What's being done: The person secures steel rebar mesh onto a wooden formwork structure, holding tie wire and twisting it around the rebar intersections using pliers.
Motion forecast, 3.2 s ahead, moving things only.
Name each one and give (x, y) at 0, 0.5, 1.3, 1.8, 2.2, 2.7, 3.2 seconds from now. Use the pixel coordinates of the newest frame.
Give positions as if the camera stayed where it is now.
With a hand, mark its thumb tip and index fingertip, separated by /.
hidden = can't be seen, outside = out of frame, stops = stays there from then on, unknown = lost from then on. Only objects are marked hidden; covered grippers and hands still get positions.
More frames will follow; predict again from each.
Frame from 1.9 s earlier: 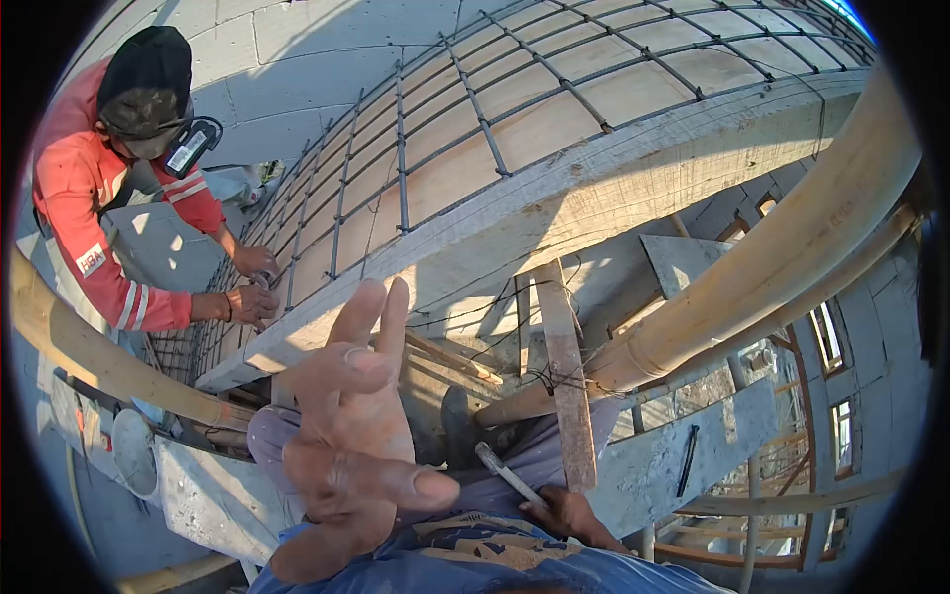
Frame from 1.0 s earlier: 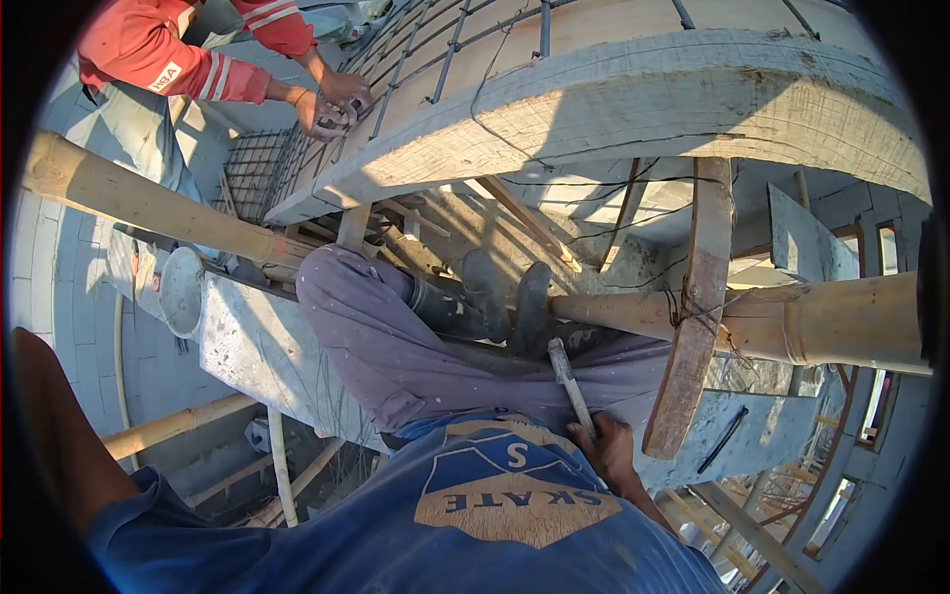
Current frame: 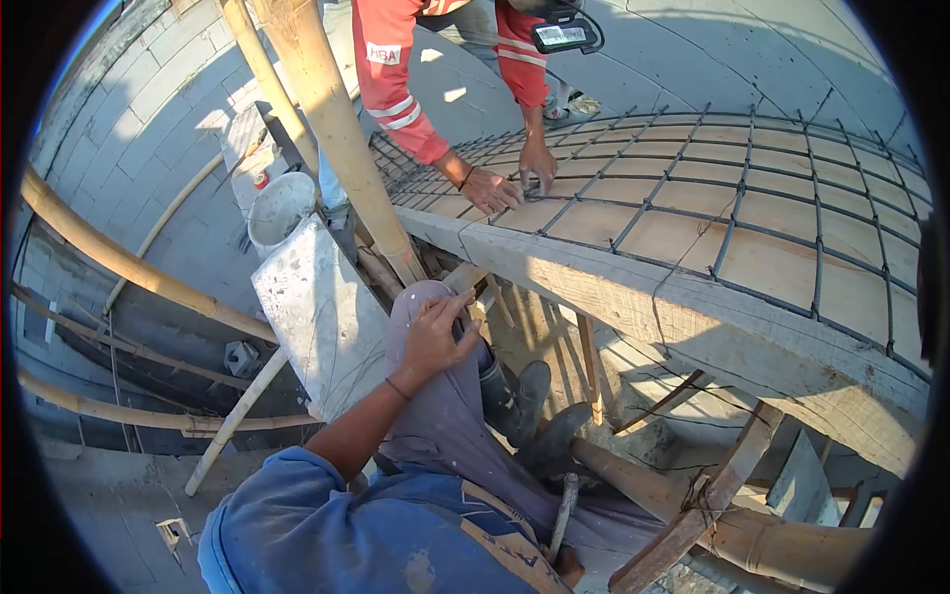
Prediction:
claw hammer: (564, 514) (570, 513) (543, 471) (525, 472) (462, 409) (423, 402) (426, 406)
left hand: (471, 324)/(467, 295) (475, 323)/(474, 303) (336, 331)/(314, 328) (335, 312)/(316, 306) (330, 311)/(325, 307) (324, 324)/(316, 318) (326, 325)/(314, 321)
right hand: (539, 549)/(556, 543) (548, 545)/(563, 545) (526, 515)/(545, 522) (529, 514)/(541, 505) (475, 458)/(500, 446) (439, 444)/(459, 423) (443, 445)/(462, 424)

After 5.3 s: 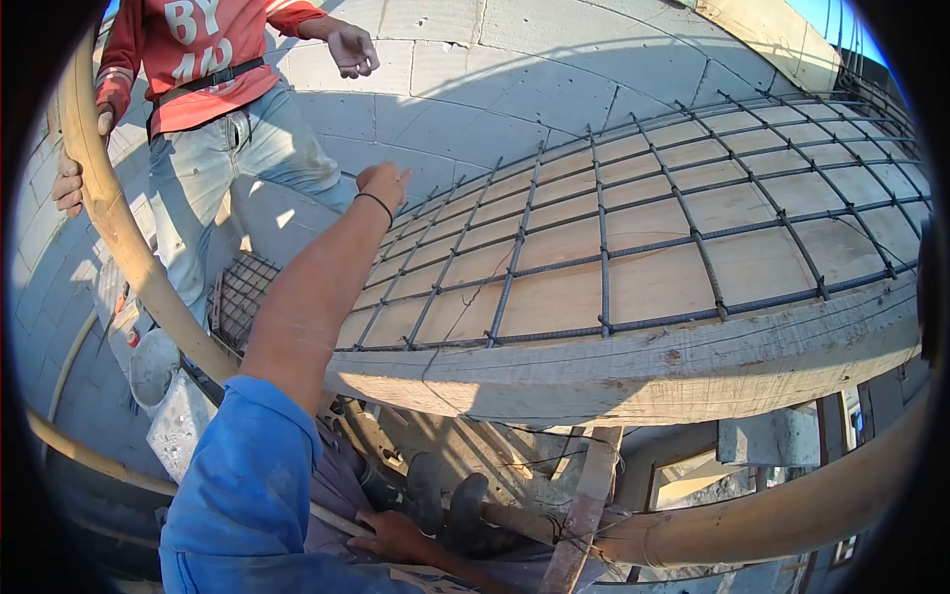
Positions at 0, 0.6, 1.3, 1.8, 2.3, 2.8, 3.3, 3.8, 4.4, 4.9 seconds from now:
claw hammer: (338, 521) (342, 524) (341, 524) (345, 526) (344, 524) (323, 513) (324, 516) (328, 516) (326, 514) (316, 515)
left hand: (402, 180)/(381, 188) (410, 207)/(402, 217) (334, 259)/(322, 265) (324, 253)/(326, 258) (337, 243)/(340, 246) (273, 173)/(275, 181) (256, 150)/(262, 157) (207, 408)/(213, 399) (272, 480)/(267, 478) (263, 471)/(264, 472)

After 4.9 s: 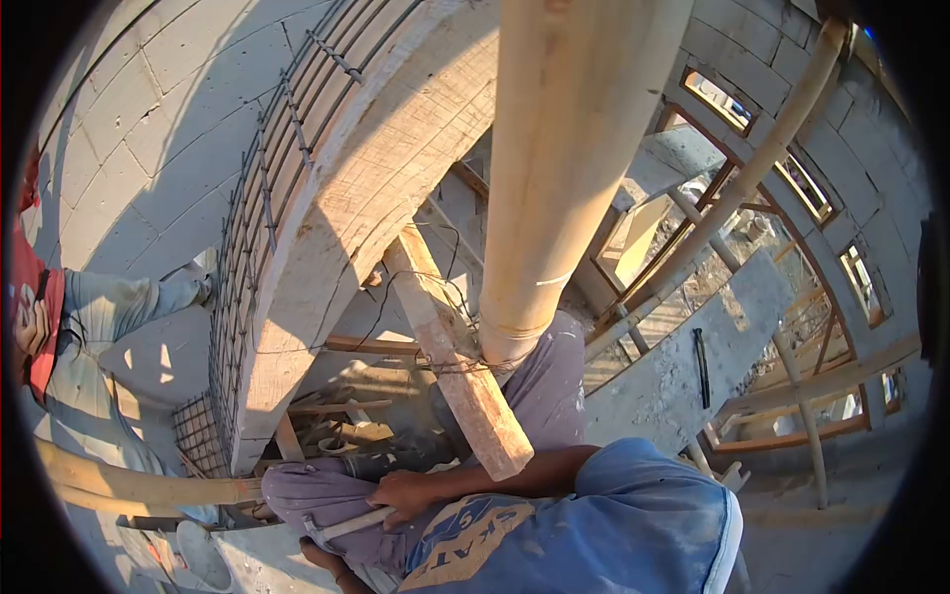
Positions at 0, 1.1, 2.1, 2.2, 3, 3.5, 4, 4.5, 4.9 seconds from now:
claw hammer: (350, 526) (414, 526) stops
dark steel pliers: (702, 368) (702, 354) (700, 356) (696, 341) (292, 547) (256, 553) (266, 562) stops
piece of thin tie wire: hidden hidden hidden hidden hidden hidden hidden (301, 547) (198, 568)
left hand: (309, 536)/(312, 536) (300, 537)/(300, 539) (226, 514)/(225, 506) (216, 502)/(216, 493) (274, 531)/(287, 521) (266, 554)/(256, 556) (308, 559)/(299, 558) (304, 523)/(293, 532) (168, 548)/(163, 555)
right hand: (391, 526)/(379, 504) (699, 356)/(700, 359) (696, 366)/(698, 372) (690, 357)/(688, 364) (380, 538)/(362, 516) (409, 497)/(403, 489) (411, 502)/(405, 495) (410, 487)/(407, 477) (424, 483)/(422, 475)

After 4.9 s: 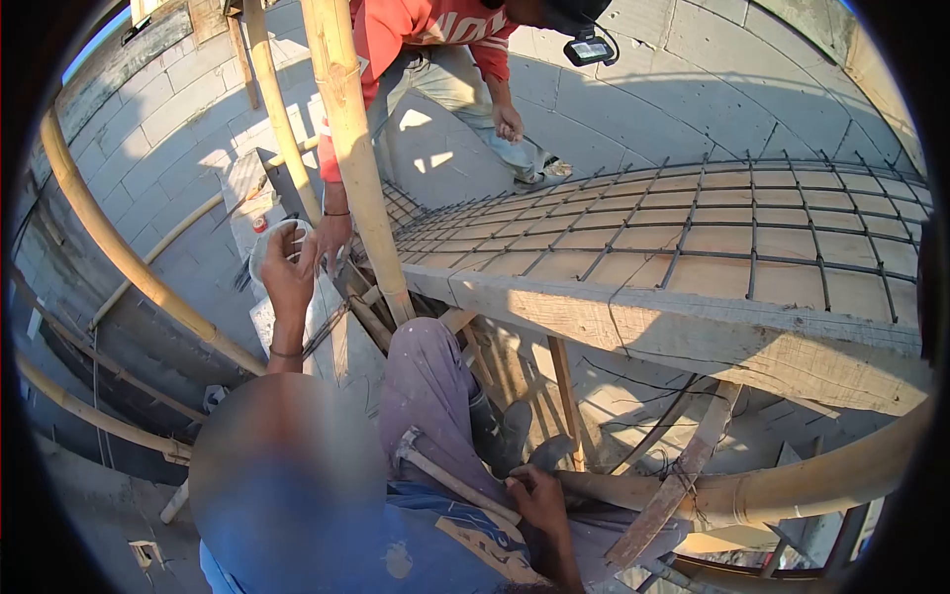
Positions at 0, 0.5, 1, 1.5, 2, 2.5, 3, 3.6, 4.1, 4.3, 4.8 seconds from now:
piece of thin tie wire: (306, 275) (282, 218) (415, 212) (523, 320) (473, 304) (528, 348) (491, 352) (490, 256) hidden hidden hidden
left hand: (313, 236)/(298, 228) (280, 117)/(276, 105) (417, 116)/(419, 108) (529, 262)/(534, 250) (424, 132)/(445, 129) (528, 252)/(538, 238) (488, 251)/(501, 243) (487, 249)/(493, 253) (506, 229)/(513, 224) (511, 234)/(512, 230) (506, 247)/(504, 244)
right hand: (510, 481)/(514, 475) (526, 470)/(525, 467) (530, 470)/(529, 467) (492, 401)/(549, 344) (511, 427)/(507, 412) (524, 430)/(509, 430) (495, 432)/(481, 434) (535, 443)/(528, 444) (532, 444)/(528, 446) (533, 445)/(528, 446) (520, 444)/(522, 444)

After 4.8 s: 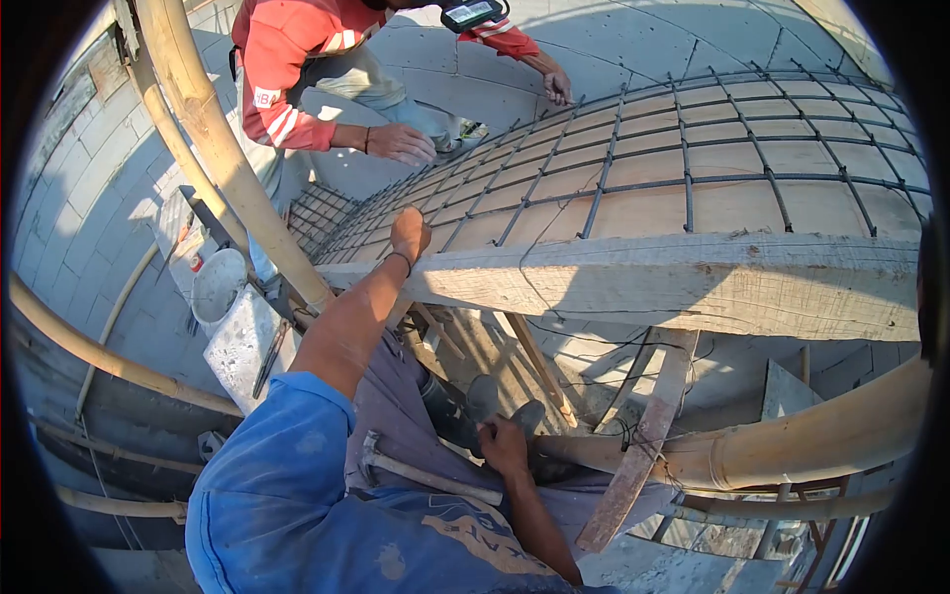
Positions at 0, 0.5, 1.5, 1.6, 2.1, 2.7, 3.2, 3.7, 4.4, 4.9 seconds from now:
claw hammer: (426, 478) (404, 471) (378, 415) (371, 410) (270, 375) (294, 400) stops
dark steel pliers: (272, 356) (272, 356) (272, 356) (272, 356) (272, 356) (267, 353) (247, 307) (396, 203) (457, 186) (420, 146)
left hand: (422, 226)/(419, 222) (420, 222)/(408, 211) (397, 462)/(402, 452) (379, 434)/(394, 427) (275, 379)/(278, 382) (270, 368)/(260, 365) (259, 337)/(268, 336) (407, 203)/(406, 202) (446, 216)/(446, 213) (418, 193)/(417, 186)
right hand: (480, 425)/(484, 424) (427, 479)/(431, 455) (399, 452)/(414, 440) (387, 444)/(402, 434) (401, 458)/(402, 450) (411, 443)/(405, 439) (410, 442)/(405, 440) (419, 441)/(412, 438) (424, 434)/(416, 432) (424, 433)/(416, 431)

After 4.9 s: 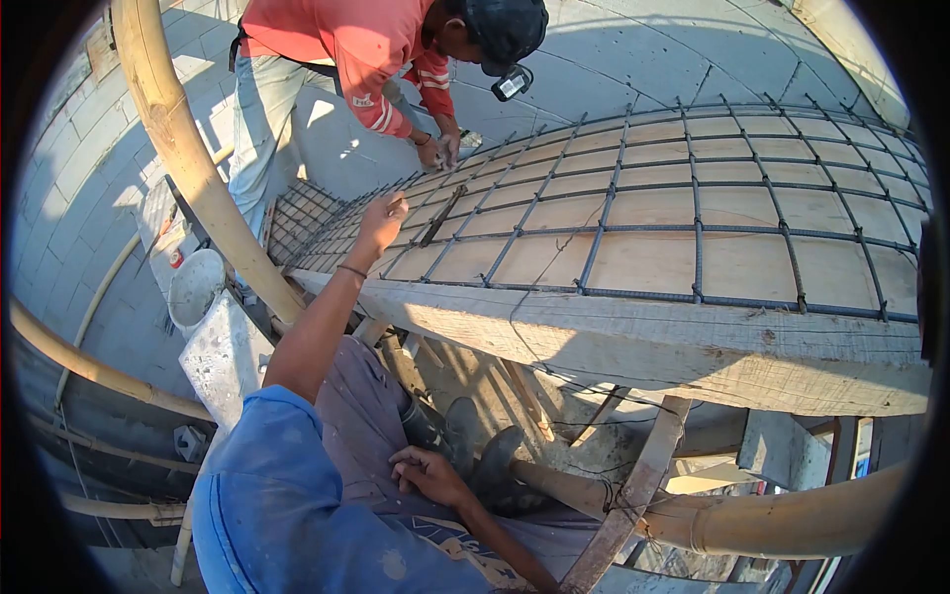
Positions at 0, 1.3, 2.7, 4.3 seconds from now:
left hand: (404, 211)/(403, 203) (417, 397)/(411, 388) stops

